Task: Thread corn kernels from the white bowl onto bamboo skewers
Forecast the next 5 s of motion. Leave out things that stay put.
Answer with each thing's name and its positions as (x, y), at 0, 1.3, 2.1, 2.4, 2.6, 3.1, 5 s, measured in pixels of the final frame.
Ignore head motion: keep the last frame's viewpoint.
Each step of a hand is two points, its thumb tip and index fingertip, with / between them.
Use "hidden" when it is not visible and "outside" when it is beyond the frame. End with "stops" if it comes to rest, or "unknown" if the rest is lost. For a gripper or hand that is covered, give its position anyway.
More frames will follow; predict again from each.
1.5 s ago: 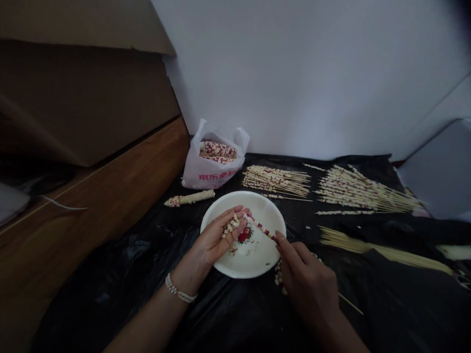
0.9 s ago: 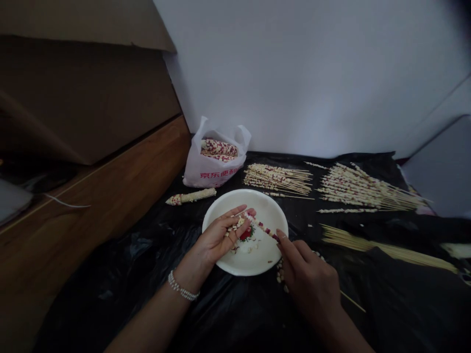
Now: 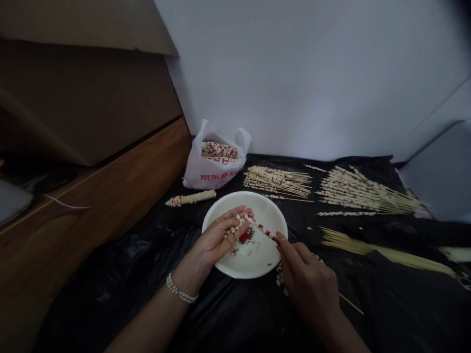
bamboo skewer filled with red and white kernels: (275, 238) (276, 240) (276, 242) (275, 242) (276, 242) (275, 242) (299, 174)
handful of corn kernels: (236, 225) (234, 227) (235, 228) (235, 229) (236, 230) hidden (228, 230)
left hand: (243, 221)/(244, 207) (243, 215)/(243, 209) (246, 217)/(246, 209) (244, 216)/(245, 211) (246, 217)/(247, 213) (254, 224)/(256, 218) (240, 219)/(237, 208)
right hand: (286, 253)/(278, 234) (288, 252)/(278, 233) (289, 258)/(278, 236) (288, 257)/(277, 235) (288, 257)/(277, 236) (284, 255)/(276, 234) (308, 188)/(310, 183)

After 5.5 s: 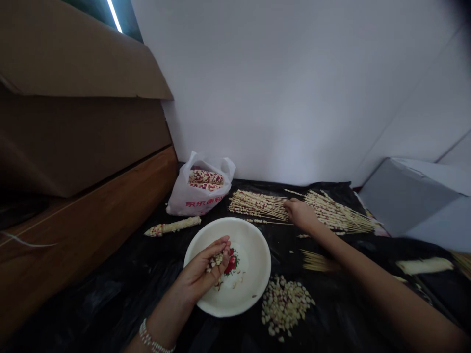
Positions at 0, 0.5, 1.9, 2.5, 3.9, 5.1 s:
handful of corn kernels: (216, 262) (217, 260) (219, 259) (222, 252) (227, 257) (226, 260)
small bunch of bare bamboo skewers: hidden hidden hidden hidden (371, 287) (405, 325)
left hand: (227, 248)/(225, 235) (228, 248)/(226, 237) (228, 249)/(228, 236) (230, 241)/(234, 231) (233, 262)/(235, 229) (233, 256)/(237, 234)

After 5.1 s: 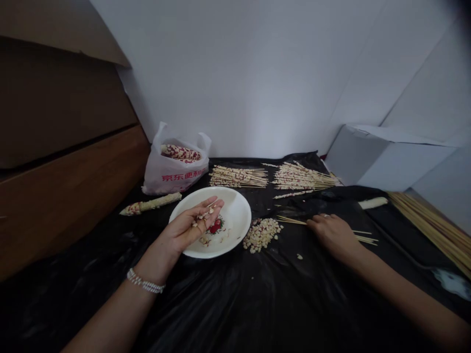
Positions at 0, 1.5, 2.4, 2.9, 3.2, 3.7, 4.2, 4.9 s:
thin bamboo skewer: (303, 223) (274, 202) (277, 209) (277, 209) (277, 210) (280, 216) (275, 220) (261, 220)
small bunch of bare bamboo skewers: (346, 234) (329, 232) stops
left hand: (211, 212)/(214, 195) (211, 207)/(208, 202) (212, 207)/(211, 200) (208, 206)/(209, 199) (207, 205)/(208, 199) (208, 206)/(208, 199) (207, 203)/(208, 199) (213, 208)/(217, 203)
right hand: (316, 227)/(313, 230) (246, 204)/(237, 205) (246, 208)/(241, 213) (247, 208)/(241, 213) (244, 208)/(239, 214) (247, 216)/(244, 217) (244, 216)/(240, 217) (236, 217)/(230, 215)

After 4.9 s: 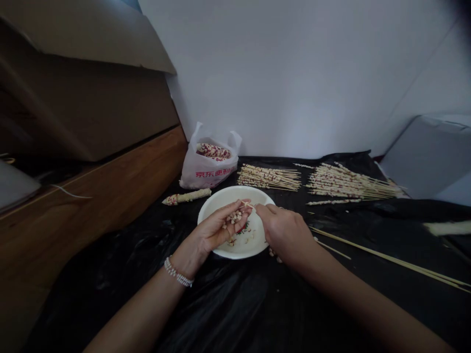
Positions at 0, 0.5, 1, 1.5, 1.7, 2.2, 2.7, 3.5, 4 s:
thin bamboo skewer: (293, 227) (312, 222) stops
left hand: (241, 207)/(245, 202) (239, 212)/(243, 199) (234, 203)/(245, 200) (239, 208)/(241, 202) (236, 206)/(238, 198) (233, 207)/(241, 200) (239, 208)/(242, 200) (235, 203)/(236, 198) (234, 203)/(235, 196)
right hand: (265, 220)/(258, 217) (275, 212)/(269, 211) (276, 212)/(270, 212) (276, 213)/(272, 216) (277, 214)/(272, 216) stops

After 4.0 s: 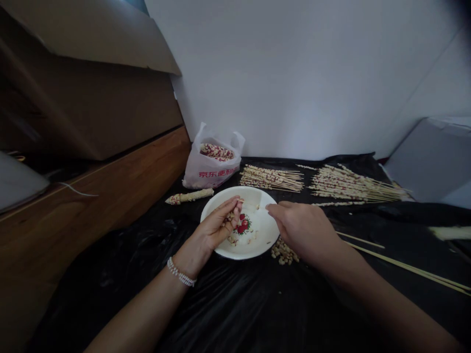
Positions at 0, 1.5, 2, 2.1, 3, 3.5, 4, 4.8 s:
thin bamboo skewer: (316, 225) (315, 232) (313, 234) (313, 234) (300, 234) (307, 228) stops
left hand: (237, 203)/(238, 197) (237, 204)/(237, 195) (237, 205)/(237, 199) (237, 205)/(238, 199) (245, 209)/(247, 204) (236, 226)/(243, 196) (234, 202)/(246, 201) (235, 207)/(237, 197)
right hand: (277, 217)/(273, 220) (277, 221)/(273, 223) (277, 224)/(272, 225) (276, 224)/(272, 225) (266, 224)/(261, 219) (274, 216)/(269, 214) (273, 217)/(270, 214) (276, 220)/(268, 217)

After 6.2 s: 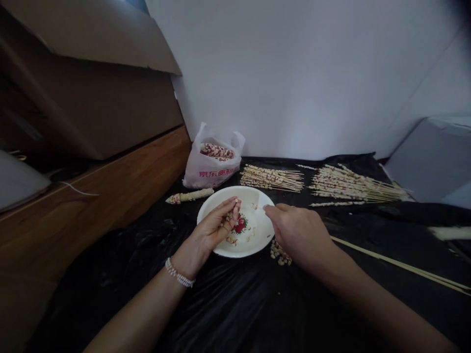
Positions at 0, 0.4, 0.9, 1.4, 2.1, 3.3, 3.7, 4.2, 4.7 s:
thin bamboo skewer: (311, 229) (309, 230) (309, 230) (309, 230) (306, 235) (301, 247) (296, 239) (302, 235) (302, 233)
right hand: (275, 220)/(271, 221) (276, 221)/(272, 222) (276, 221)/(272, 221) (277, 222)/(271, 223) (272, 225)/(267, 225) (269, 228)/(263, 226) (268, 225)/(262, 221) (272, 221)/(267, 219) (272, 221)/(268, 221)

